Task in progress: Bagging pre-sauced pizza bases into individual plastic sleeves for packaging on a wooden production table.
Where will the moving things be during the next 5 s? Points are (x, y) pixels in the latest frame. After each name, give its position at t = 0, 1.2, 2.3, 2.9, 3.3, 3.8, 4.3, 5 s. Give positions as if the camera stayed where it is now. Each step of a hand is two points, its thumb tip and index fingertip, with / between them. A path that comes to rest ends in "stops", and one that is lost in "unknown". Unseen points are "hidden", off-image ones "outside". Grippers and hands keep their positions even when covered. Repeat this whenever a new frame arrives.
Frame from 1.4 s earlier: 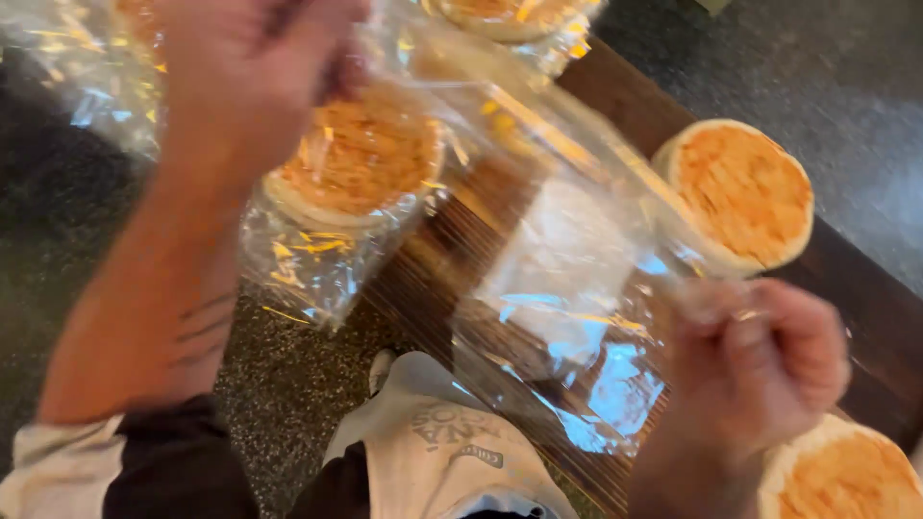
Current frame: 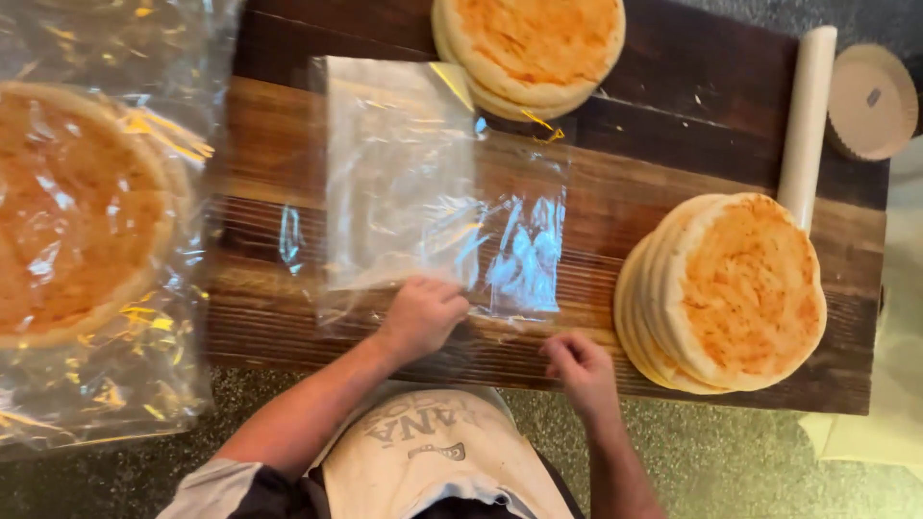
sauced pizza base: (534, 22) (534, 22) (532, 7) (589, 198) (433, 319) (417, 305) (356, 200) (55, 173)
clear plastic sleeve: (483, 223) (430, 227) (417, 187) (387, 183) (432, 184) (436, 178) (354, 227) (76, 235)
left hand: (465, 316)/(459, 313) (435, 211)/(439, 206) (387, 270)/(389, 251) (400, 248)/(400, 253) (399, 230)/(401, 239) (321, 278)/(307, 271) (121, 164)/(147, 216) (58, 364)/outside
right hand: (550, 341)/(543, 341) (443, 325)/(474, 308) (576, 60)/(624, 57) (690, 273)/(741, 220) (502, 357)/(517, 340) (512, 272)/(524, 278) (505, 288)/(503, 295) (187, 205)/(203, 173)

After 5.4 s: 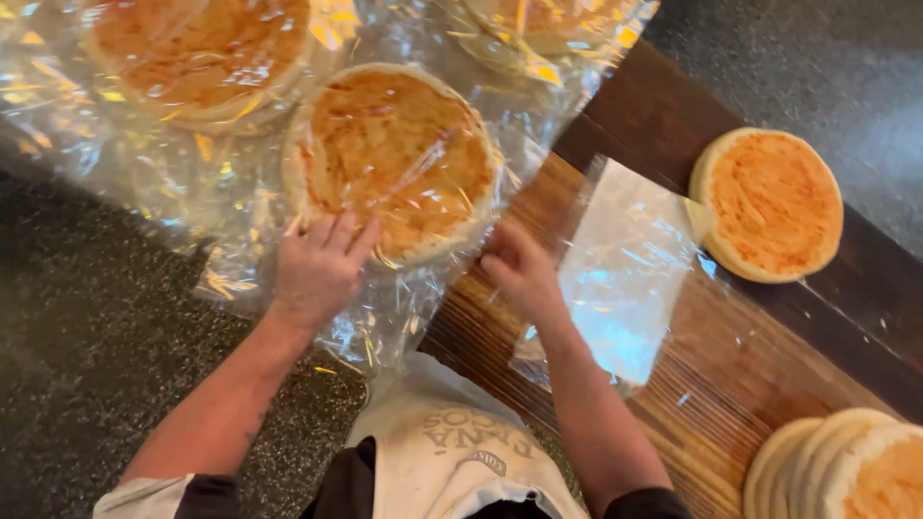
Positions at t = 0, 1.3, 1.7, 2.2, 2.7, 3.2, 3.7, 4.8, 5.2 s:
sauced pizza base: (772, 202) (772, 202) (772, 202) (772, 202) (772, 202) (755, 198) (843, 204) (596, 398) (586, 398)
clear plastic sleeve: hidden (623, 316) (624, 330) (674, 323) (614, 245) (592, 250) (608, 249) (611, 247) (597, 269)
left hand: (348, 252)/(376, 220) (648, 422)/(632, 404) (649, 360)/(652, 362) (709, 304)/(714, 304) (566, 298)/(579, 289) (587, 335)/(593, 333) (599, 333)/(596, 320) (587, 325)/(586, 324) (515, 332)/(505, 328)
right hand: (484, 265)/(495, 228) (678, 389)/(679, 403) (678, 396)/(658, 419) (735, 361)/(746, 366) (637, 384)/(649, 374) (779, 252)/(823, 264) (914, 255)/outside (671, 352)/(684, 351) (666, 354)/(667, 351)

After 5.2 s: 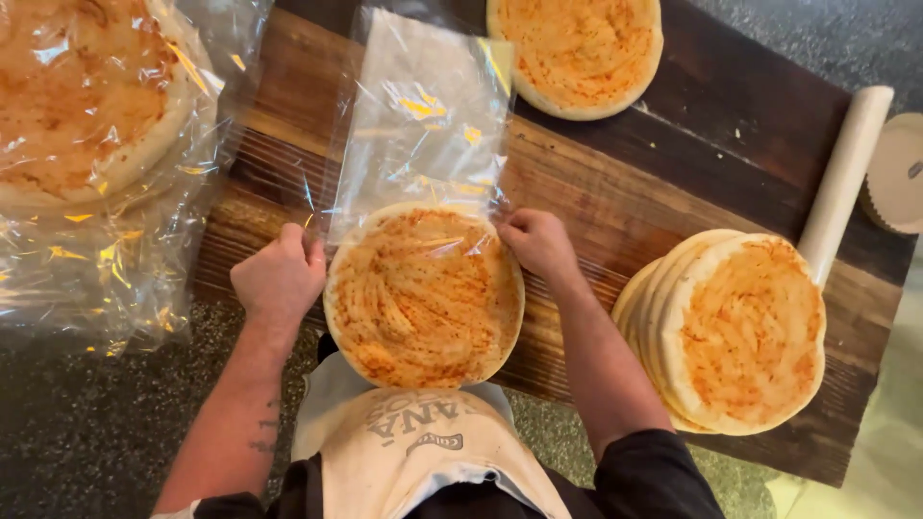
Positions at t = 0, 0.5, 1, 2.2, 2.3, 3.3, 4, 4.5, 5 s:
sauced pizza base: (424, 296) (437, 273) outside (31, 51) stops
clear plastic sleeve: (411, 151) (434, 266) outside (45, 114) stops
clear plastic sleeve: hidden hidden hidden hidden hidden (437, 161) (475, 255) (526, 219) (429, 140)
stack of plastic sleeves: (421, 130) (421, 130) (421, 130) (415, 154) (435, 156) (407, 142) stops
left hand: (318, 247)/(300, 245) (332, 353)/(326, 367) unknown
right hand: (499, 226)/(506, 223) (514, 383)/(515, 386) (368, 248)/(361, 240) (487, 241)/(496, 244) (535, 227)/(539, 229) (425, 268)/(428, 271) (375, 329)/(487, 333) (585, 221)/(590, 228) (491, 253)/(493, 266)

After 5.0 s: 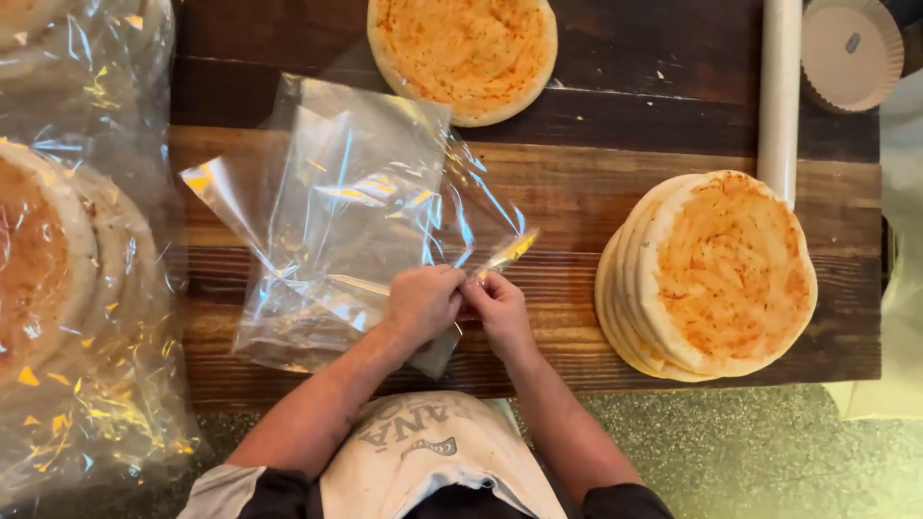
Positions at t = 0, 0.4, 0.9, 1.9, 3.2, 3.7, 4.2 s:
sauced pizza base: (461, 40) (461, 40) (461, 40) (461, 40) (463, 36) (600, 47) (460, 342)
clear plastic sleeve: (368, 202) (357, 196) (402, 233) (438, 263) (382, 221) (378, 207) (372, 198)
left hand: (461, 294)/(458, 286) (470, 294)/(470, 283) (448, 300)/(449, 296) (377, 219)/(381, 221) (369, 289)/(371, 292) (393, 284)/(394, 283) (399, 251)/(405, 256)
right hand: (463, 283)/(468, 294) (499, 288)/(491, 293) (468, 292)/(471, 305) (469, 320)/(468, 332) (510, 71)/(571, 46) (654, 138)/(744, 73) (518, 392)/(541, 368)

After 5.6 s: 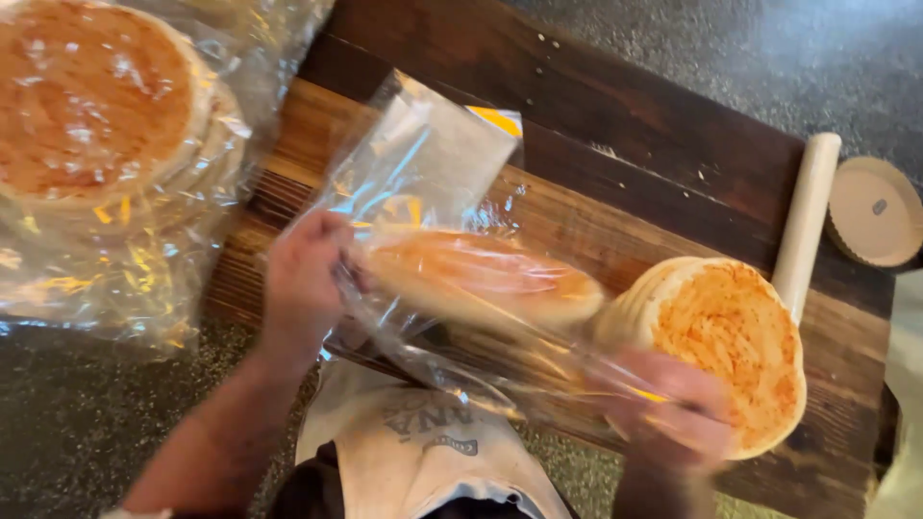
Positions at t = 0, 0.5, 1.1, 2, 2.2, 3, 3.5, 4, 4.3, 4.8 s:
sauced pizza base: (476, 277) (308, 101) (41, 65) stops
clear plastic sleeve: (476, 317) (315, 57) (19, 121) stops
sauced pizza base: (725, 353) (725, 353) (725, 353) (725, 353) (725, 353) (725, 353) (725, 353) (743, 356) (623, 361) (471, 332)
clear plastic sleeve: hidden (482, 252) (482, 252) (493, 244) (500, 237) (497, 247) (517, 204) (517, 208) (505, 202) (504, 198)
left hand: (337, 245)/(348, 257) outside (101, 230)/(59, 179) (373, 233)/(347, 196) (411, 251)/(390, 210) (496, 210)/(499, 212) (426, 228)/(437, 227) (495, 265)/(489, 269) (501, 260)/(496, 269) (467, 276)/(470, 276)
right hand: (635, 408)/(617, 404) (540, 115)/(516, 68) (376, 272)/(388, 236) (533, 310)/(532, 307) (519, 312)/(535, 303) (483, 325)/(511, 325) (533, 319)/(556, 285) (811, 384)/(845, 389) (702, 430)/(749, 410) (541, 322)/(589, 317)

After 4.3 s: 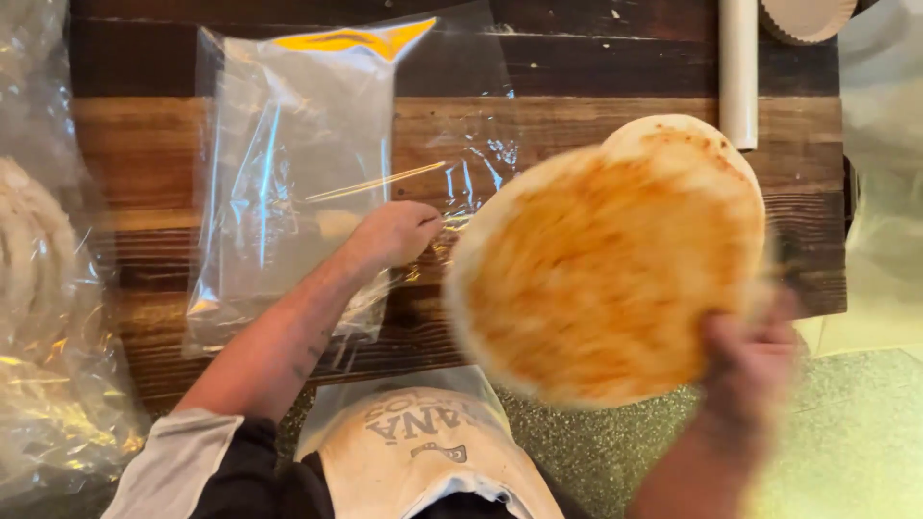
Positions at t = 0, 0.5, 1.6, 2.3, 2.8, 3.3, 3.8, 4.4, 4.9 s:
sauced pizza base: (606, 274) (443, 301) outside (241, 235) (227, 225) stops
clear plastic sleeve: (418, 144) (416, 140) (282, 27) (247, 265) (226, 261) stops
stack of plastic sleeves: (296, 195) (296, 195) (296, 195) (340, 151) (484, 176) (492, 156) (478, 169) stops
clear plastic sleeve: hidden hidden hidden hidden hidden hidden (494, 199) (677, 318) (493, 213)
left hand: (440, 219)/(440, 228) (412, 252)/(416, 249) outside (257, 352)/(235, 288) (387, 339)/(379, 284) (497, 288)/(487, 287) (490, 281)/(483, 256) (549, 315)/(574, 304) (500, 238)/(517, 169)
right hand: (705, 320)/(746, 280) (509, 262)/(556, 236) (676, 133)/(679, 89) (406, 252)/(411, 253) (542, 230)/(550, 234) (516, 315)/(518, 302) (537, 341)/(534, 361) outside (542, 264)/(545, 276)

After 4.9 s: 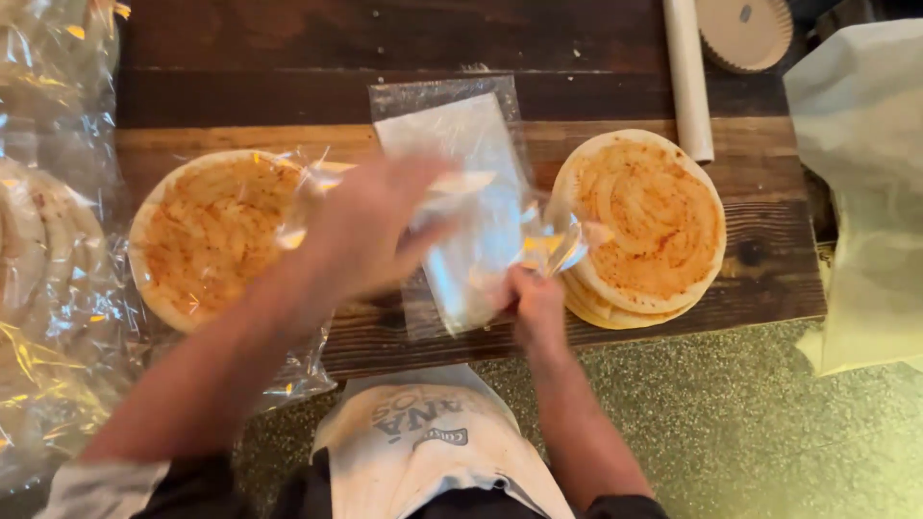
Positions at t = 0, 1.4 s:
clear plastic sleeve: (454, 216) (412, 199)
left hand: (450, 226)/(455, 164) (474, 299)/(470, 295)
right hand: (511, 270)/(514, 281) (502, 315)/(507, 327)

